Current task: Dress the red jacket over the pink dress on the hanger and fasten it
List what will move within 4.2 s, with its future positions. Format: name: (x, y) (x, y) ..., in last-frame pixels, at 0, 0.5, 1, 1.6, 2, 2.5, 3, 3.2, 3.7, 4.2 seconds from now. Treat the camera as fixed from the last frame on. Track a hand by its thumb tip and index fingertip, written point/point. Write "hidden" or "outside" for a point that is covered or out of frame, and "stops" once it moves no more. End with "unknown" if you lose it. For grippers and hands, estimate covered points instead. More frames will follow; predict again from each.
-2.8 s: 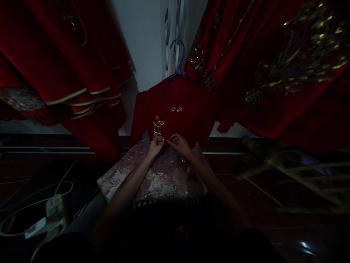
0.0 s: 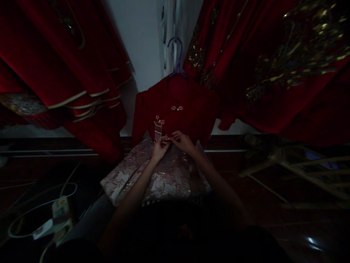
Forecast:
left hand: (170, 143)/(168, 138) (169, 141)/(166, 141) (169, 141)/(167, 140) (167, 141)/(166, 141) (166, 141)/(168, 141) (169, 144)/(170, 144) (170, 145)/(169, 144) (169, 144)/(167, 144) (161, 130)/(160, 127) (159, 125)/(160, 124)
right hand: (172, 139)/(172, 135) (171, 140)/(172, 137) (171, 141)/(172, 137) (170, 142)/(170, 139) (171, 142)/(171, 139) (173, 144)/(173, 141) (172, 143)/(171, 139) (170, 144)/(170, 139) (176, 146)/(175, 141) (177, 147)/(176, 142)

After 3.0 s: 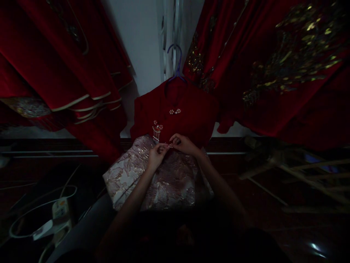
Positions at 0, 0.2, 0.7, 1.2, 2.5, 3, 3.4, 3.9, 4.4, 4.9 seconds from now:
red jacket: (174, 117) (173, 117) (171, 117) (172, 117) (180, 121) (180, 121) (180, 120) (179, 120) (177, 120) (172, 121)
left hand: (169, 148)/(168, 147) (169, 147)/(167, 147) (161, 133)/(160, 130) (159, 128)/(159, 127) (180, 115)/(179, 114) (181, 117)/(181, 115) (181, 115)/(179, 114) (179, 115)/(179, 112) (179, 114)/(179, 112) (167, 118)/(161, 120)
right hand: (171, 146)/(171, 142) (170, 147)/(170, 142) (175, 149)/(175, 144) (176, 150)/(176, 145) (189, 156)/(185, 150) (189, 156)/(185, 150) (188, 156)/(185, 150) (185, 149)/(182, 144) (185, 124)/(184, 122) (167, 101)/(178, 97)

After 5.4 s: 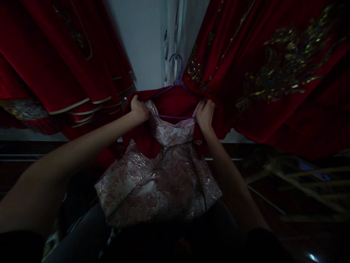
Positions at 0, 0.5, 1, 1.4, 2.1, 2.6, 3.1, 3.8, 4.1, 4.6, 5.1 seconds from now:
red jacket: (170, 102) (172, 105) (171, 116) (147, 128) stops
left hand: (152, 113)/(148, 112) (150, 110)/(149, 111) (143, 106)/(145, 107) (137, 113)/(131, 113) (181, 124)/(181, 124) (175, 133)/(175, 134) (175, 133)/(174, 135) (183, 129)/(183, 132) (164, 115)/(166, 117) (133, 112)/(136, 112) (138, 102)/(139, 104)
right hand: (204, 101)/(201, 102) (211, 103)/(209, 103) (214, 105)/(213, 105) (219, 105)/(219, 105) (208, 129)/(208, 129) (221, 124)/(221, 126) (217, 124)/(217, 126) (204, 105)/(204, 106) (209, 103)/(208, 102) stops

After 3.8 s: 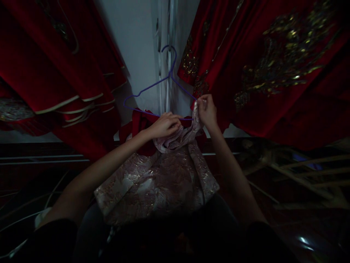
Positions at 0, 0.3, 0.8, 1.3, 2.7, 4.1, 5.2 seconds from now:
red jacket: (141, 126) (141, 126) (141, 126) (141, 126) (138, 132) (157, 110) (163, 108)
pink brocade dress: (161, 178) (161, 178) (161, 173) (162, 172) (162, 171) (157, 179) (157, 179)
left hand: (179, 125)/(179, 128) (159, 111)/(161, 114) (127, 109)/(130, 109) (131, 98)/(133, 101) (128, 101)/(130, 108) (151, 99)/(150, 99) (155, 102)/(153, 99)
right hand: (200, 99)/(199, 100) (204, 98)/(204, 97) (206, 96)/(204, 94) (204, 97)/(203, 96) (204, 96)/(204, 97) (175, 99)/(181, 102) (219, 103)/(216, 98)

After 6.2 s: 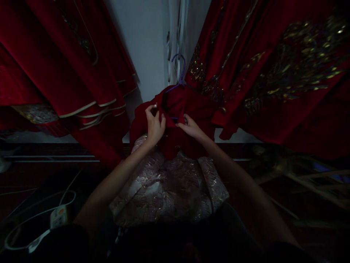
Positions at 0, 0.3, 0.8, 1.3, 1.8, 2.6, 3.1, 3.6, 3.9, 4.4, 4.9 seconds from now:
left hand: (165, 117)/(166, 112) (177, 132)/(177, 132) (175, 128)/(172, 125) (174, 129)/(176, 126) (177, 128)/(177, 127) (183, 122)/(183, 123) (184, 116)/(189, 118) (187, 123)/(193, 125) (187, 130)/(186, 127) (180, 132)/(184, 131) (164, 134)/(161, 128)
right hand: (177, 123)/(180, 119) (177, 128)/(181, 123) (180, 124)/(181, 120) (177, 122)/(176, 120) (179, 125)/(179, 118) (184, 124)/(181, 117) (202, 135)/(204, 120) (208, 140)/(204, 131) (198, 139)/(194, 134) (190, 145)/(190, 139) (193, 141)/(189, 138)

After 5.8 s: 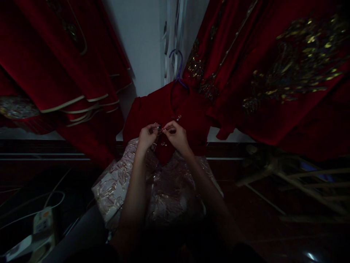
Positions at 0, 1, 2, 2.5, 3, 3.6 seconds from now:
left hand: (158, 130)/(160, 126) (158, 129)/(158, 127) (162, 152)/(167, 144) (157, 151)/(161, 145) (161, 145)/(161, 144) (164, 146)/(164, 145)
right hand: (164, 131)/(165, 130) (163, 127)/(161, 127) (179, 149)/(178, 145) (178, 149)/(180, 148) (178, 149)/(182, 147) (167, 144)/(170, 144)

